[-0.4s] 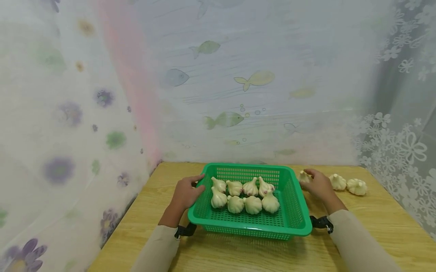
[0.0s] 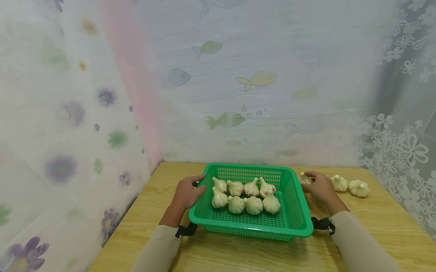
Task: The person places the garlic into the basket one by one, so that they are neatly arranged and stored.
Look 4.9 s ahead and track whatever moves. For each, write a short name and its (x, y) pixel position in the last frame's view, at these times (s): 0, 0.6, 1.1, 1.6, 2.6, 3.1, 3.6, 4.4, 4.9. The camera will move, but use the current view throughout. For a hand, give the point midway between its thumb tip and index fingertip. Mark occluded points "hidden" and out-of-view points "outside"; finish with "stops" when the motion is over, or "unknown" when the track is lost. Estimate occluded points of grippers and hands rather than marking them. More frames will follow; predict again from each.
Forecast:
white garlic bulb: (306, 180) (306, 179) (305, 174) (302, 167) (282, 161) (264, 172) (252, 182) (230, 196) (221, 203)
right hand: (300, 178) (301, 177) (300, 171) (298, 165) (276, 162) (259, 171) (248, 181) (228, 193) (218, 198)

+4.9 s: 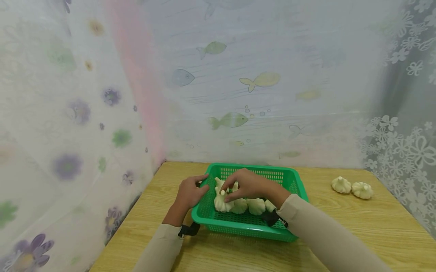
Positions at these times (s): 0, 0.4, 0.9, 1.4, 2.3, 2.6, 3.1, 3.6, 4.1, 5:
white garlic bulb: (223, 203) (221, 210) (221, 214) stops
right hand: (221, 198) (217, 206) (217, 209) (218, 210) (225, 189) (238, 183) (265, 175) (287, 167) (312, 168) (354, 178)

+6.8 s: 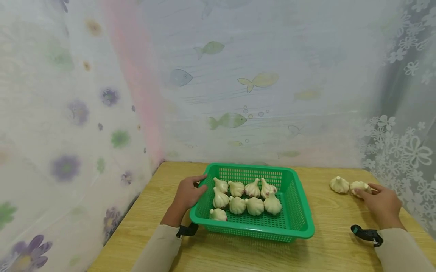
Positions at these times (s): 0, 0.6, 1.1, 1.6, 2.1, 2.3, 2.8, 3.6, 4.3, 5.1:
white garlic bulb: (360, 189) (362, 184) (361, 177) (351, 167) (332, 161) (323, 161) (296, 164) (261, 190) (245, 210) (243, 220)
right hand: (362, 186) (364, 183) (364, 174) (354, 164) (335, 157) (324, 156) (296, 162) (259, 186) (245, 205) (239, 215)

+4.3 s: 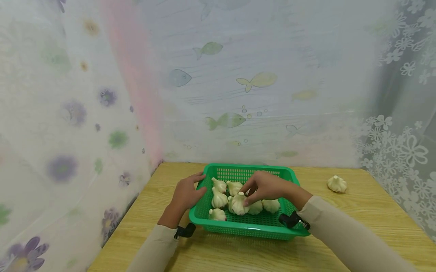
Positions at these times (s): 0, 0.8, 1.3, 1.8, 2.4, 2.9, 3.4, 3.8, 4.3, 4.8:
white garlic bulb: (238, 204) (237, 213) (235, 217) stops
right hand: (240, 200) (234, 209) (234, 211) (235, 213) (236, 207) (247, 192) (266, 180) (288, 174) (322, 163) (340, 173)

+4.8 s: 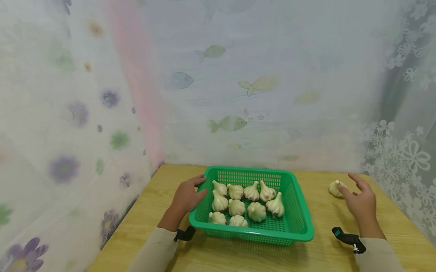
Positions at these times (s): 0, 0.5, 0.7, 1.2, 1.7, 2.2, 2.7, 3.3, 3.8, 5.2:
white garlic bulb: (337, 189) (338, 189) (337, 190) (337, 190) (336, 189) (336, 191) (334, 189) (334, 193) (332, 187) (326, 171)
right hand: (341, 177) (337, 186) (336, 187) (333, 187) (334, 188) (338, 190) (331, 188) (333, 191) (331, 185) (324, 165)

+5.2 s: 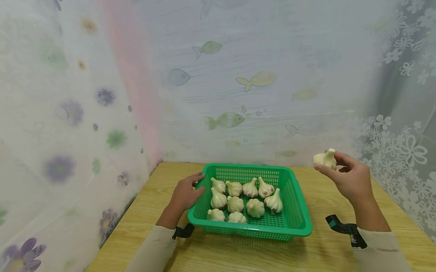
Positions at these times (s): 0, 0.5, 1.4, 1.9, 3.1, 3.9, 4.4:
white garlic bulb: (325, 160) (310, 163) (272, 180) (261, 192) (262, 219) (258, 220) (261, 224)
right hand: (323, 159) (305, 163) (268, 181) (260, 194) (259, 220) (256, 221) (257, 226)

